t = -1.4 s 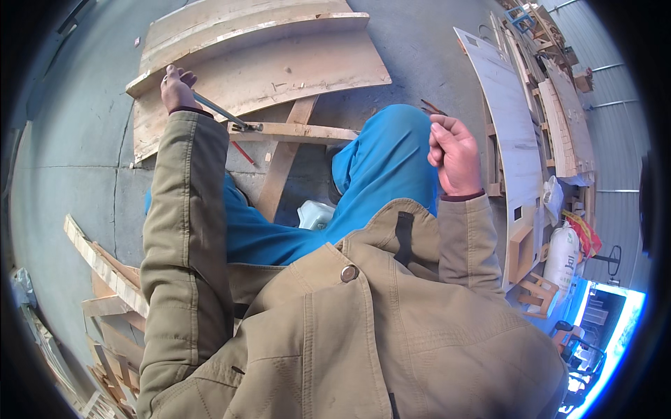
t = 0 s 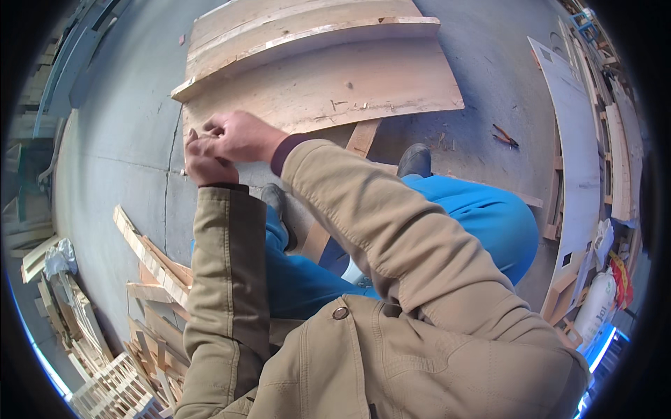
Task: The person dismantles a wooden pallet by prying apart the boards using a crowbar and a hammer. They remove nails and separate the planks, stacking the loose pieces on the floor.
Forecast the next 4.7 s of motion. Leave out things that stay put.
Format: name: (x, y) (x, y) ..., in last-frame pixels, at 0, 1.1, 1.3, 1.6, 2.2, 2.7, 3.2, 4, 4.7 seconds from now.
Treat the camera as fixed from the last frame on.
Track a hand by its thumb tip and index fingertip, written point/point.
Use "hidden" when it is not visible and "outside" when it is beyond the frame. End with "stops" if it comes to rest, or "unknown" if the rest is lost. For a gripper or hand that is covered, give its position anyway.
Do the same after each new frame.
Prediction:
metal-handled claw hammer: hidden hidden hidden (285, 152) (346, 169) (325, 187) (328, 204) (368, 196) (564, 199)
left hand: (186, 135)/(203, 132) (227, 155)/(244, 144) (226, 156)/(243, 146) (224, 159)/(237, 147) (404, 154)/(403, 157) (378, 179)/(377, 181) (293, 147)/(295, 172) (207, 186)/(231, 212) (259, 165)/(263, 170)
right hand: (192, 150)/(206, 134) (232, 175)/(230, 167) (230, 181)/(230, 172) (229, 182)/(231, 176) (390, 148)/(388, 147) (369, 165)/(365, 169) (345, 194)/(350, 199) (373, 179)/(364, 187) (565, 186)/(561, 178)

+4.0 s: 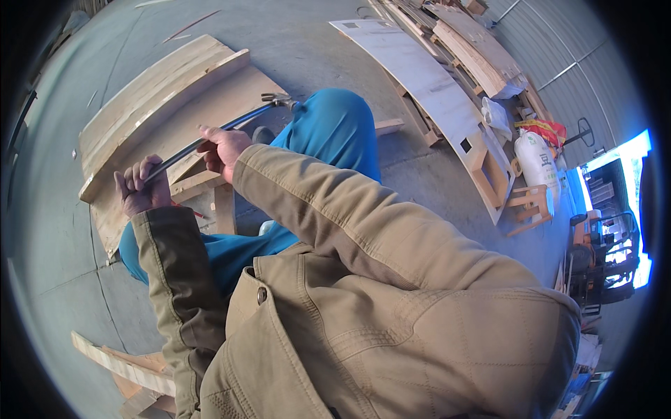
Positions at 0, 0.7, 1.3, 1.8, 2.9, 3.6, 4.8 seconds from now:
metal-handled claw hammer: (208, 138) (321, 48) (362, 201) (347, 195) (347, 195) hidden hidden
long wooden plank with dark knot: (206, 181) (206, 181) (206, 181) (206, 181) (292, 166) (210, 112) (140, 288)
left hand: (112, 174)/(129, 190) (146, 176)/(149, 179) (164, 190)/(165, 194) (194, 202)/(183, 191) (197, 196)/(199, 186) (170, 121)/(171, 115) (260, 391)/(238, 400)
right hand: (204, 124)/(203, 136) (309, 41)/(306, 41) (357, 189)/(358, 194) (345, 196)/(345, 201) (323, 140)/(324, 150) (330, 104)/(325, 108) (94, 257)/(95, 248)

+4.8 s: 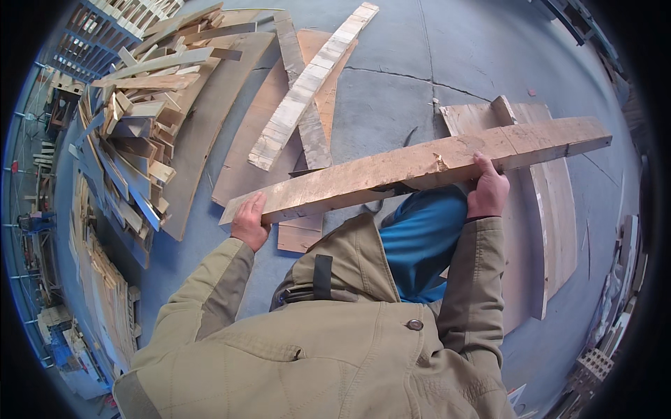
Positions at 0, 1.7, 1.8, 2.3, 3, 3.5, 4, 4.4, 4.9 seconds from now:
long wooden plank with dark knot: (419, 168) (261, 107) stops
pale thick wooden plank: (308, 84) (308, 84) (308, 84) (308, 84) (306, 104) (337, 88) (353, 115) stops
left hand: (263, 221)/(263, 195) (283, 186)/(271, 180) (283, 184)/(271, 180) (300, 188)/(293, 195) (255, 161)/(259, 164) (315, 178)/(312, 180) (343, 196)/(334, 195) (330, 210)/(312, 211) (332, 211)/(322, 212)
right hand: (479, 152)/(483, 153) (500, 242)/(501, 240) (501, 246)/(503, 244) (506, 282)/(508, 282) (493, 283)/(496, 283) (484, 277)/(487, 276) (481, 276)/(483, 275) stops

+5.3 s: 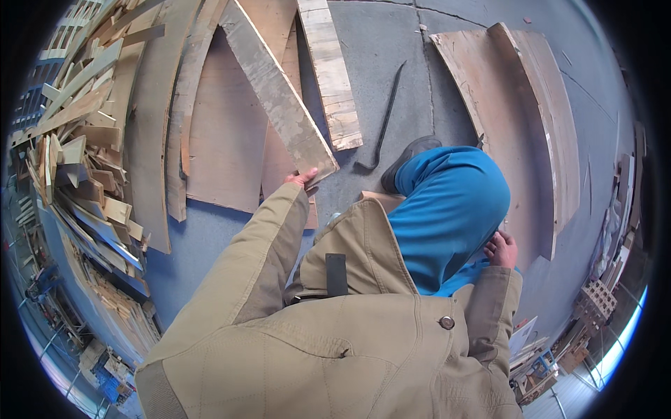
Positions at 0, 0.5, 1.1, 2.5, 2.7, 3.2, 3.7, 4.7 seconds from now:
gray stained wooden plank: (272, 86) (263, 92) (262, 92) (261, 98) (262, 96) stops
left hand: (315, 170)/(310, 168) (299, 174)/(296, 168) (303, 175)/(292, 172) (311, 178)/(290, 181) (312, 178)/(291, 180) (315, 174)/(291, 168) (317, 170)/(296, 168) (304, 178)/(287, 157)

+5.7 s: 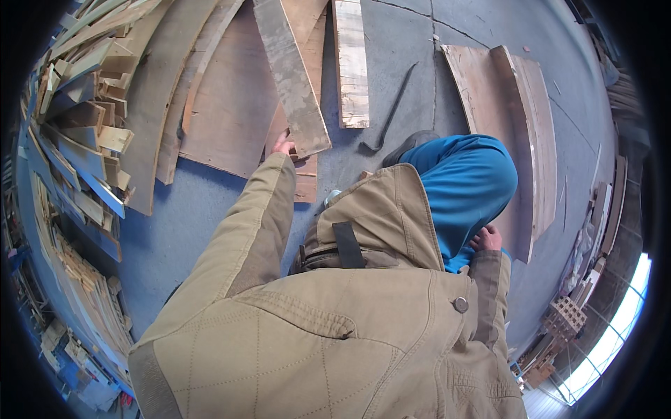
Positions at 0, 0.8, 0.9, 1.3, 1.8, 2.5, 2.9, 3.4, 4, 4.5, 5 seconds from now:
pale thick wooden plank: (351, 47) (351, 47) (351, 47) (351, 47) (351, 47) (351, 47) (361, 22) (352, 9) (356, 4) (353, 3) (347, 11)
gray stained wooden plank: (286, 69) (274, 69) (274, 69) (271, 66) (271, 66) (270, 50) stops
left hand: (291, 145)/(291, 128) (278, 135)/(273, 128) (276, 135)/(272, 129) (282, 129)/(284, 137) (300, 142)/(276, 140) (348, 113)/(319, 89) (354, 120)/(330, 89) (333, 120)/(312, 88) (342, 118)/(318, 85) (340, 122)/(324, 88) (333, 121)/(317, 89)
right hand: (478, 227)/(479, 223) (477, 225)/(478, 222) (477, 222)/(478, 219) (478, 216)/(477, 216) (476, 217)/(475, 217) (479, 217)/(478, 216) (471, 218)/(469, 217) (465, 216)/(465, 215) (465, 214)/(464, 213) (462, 220)/(463, 219) (459, 220)/(460, 220)

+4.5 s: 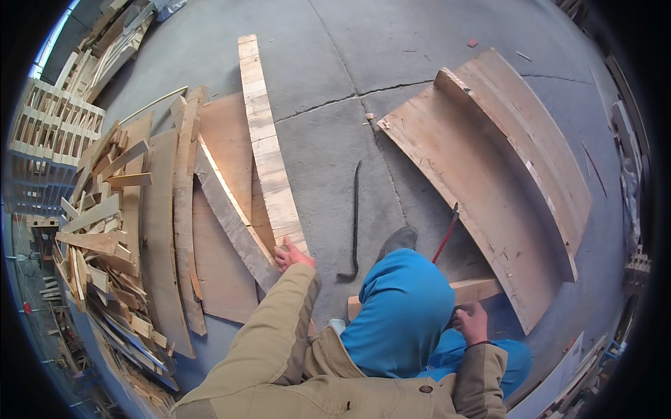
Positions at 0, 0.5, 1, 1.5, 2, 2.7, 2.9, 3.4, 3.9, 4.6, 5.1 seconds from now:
pale thick wooden plank: (265, 144) (270, 151) (273, 152) (279, 135) (278, 141) (278, 162) stops
gray stained wooden plank: (231, 213) (231, 213) (231, 213) (231, 213) (231, 213) (237, 218) (239, 220) (245, 226) (241, 249) (239, 261) (254, 253)
left hand: (311, 260)/(283, 238) (307, 259)/(280, 238) (301, 252)/(280, 247) (309, 245)/(290, 240) (318, 242)/(300, 239) (278, 263)/(244, 264) (282, 263)/(247, 267) (287, 271)/(250, 271) (290, 317)/(253, 309) (274, 319)/(251, 306) (282, 302)/(277, 290)

